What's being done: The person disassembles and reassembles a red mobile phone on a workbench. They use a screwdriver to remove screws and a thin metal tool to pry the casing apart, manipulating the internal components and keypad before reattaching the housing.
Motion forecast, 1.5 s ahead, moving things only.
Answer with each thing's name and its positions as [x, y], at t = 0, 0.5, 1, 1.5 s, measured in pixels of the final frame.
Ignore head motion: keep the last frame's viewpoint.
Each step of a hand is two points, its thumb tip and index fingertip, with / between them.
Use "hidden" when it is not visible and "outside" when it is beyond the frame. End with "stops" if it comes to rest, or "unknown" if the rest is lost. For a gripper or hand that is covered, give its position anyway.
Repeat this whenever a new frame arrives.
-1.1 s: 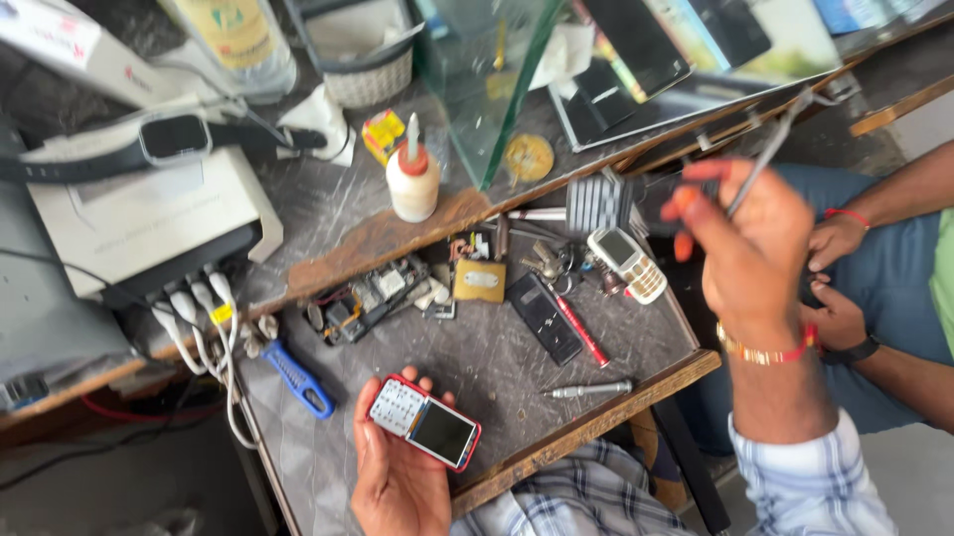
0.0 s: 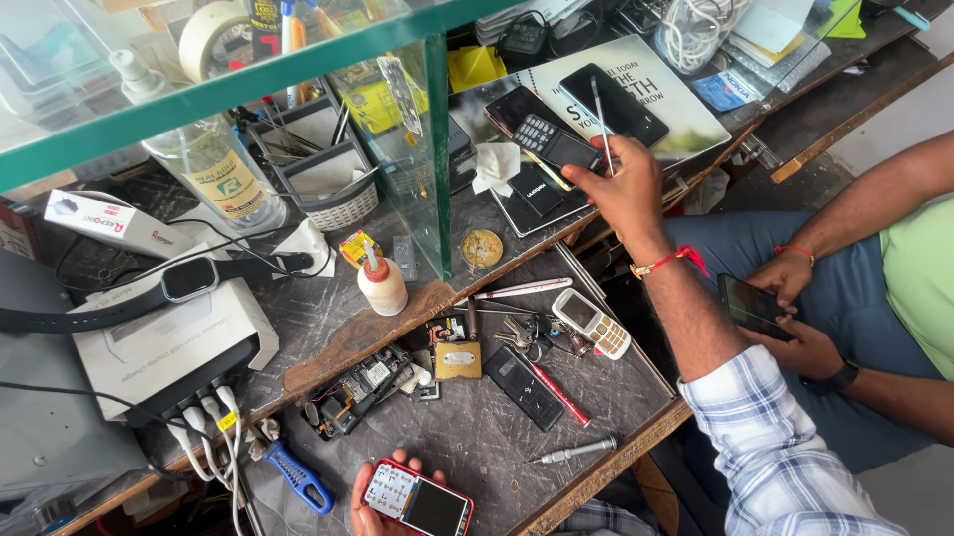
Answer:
thin metal pry tool: [602, 127] [630, 172] [541, 265] [508, 282]
black keypad phone: [556, 143] [507, 159] [516, 177] hidden
left hand: [360, 502]/[367, 464] [356, 510]/[362, 469] [349, 514]/[360, 463] [341, 520]/[358, 472]
right hand: [569, 173]/[592, 149] [518, 190]/[551, 169] [558, 288]/[542, 283] [520, 274]/[510, 278]

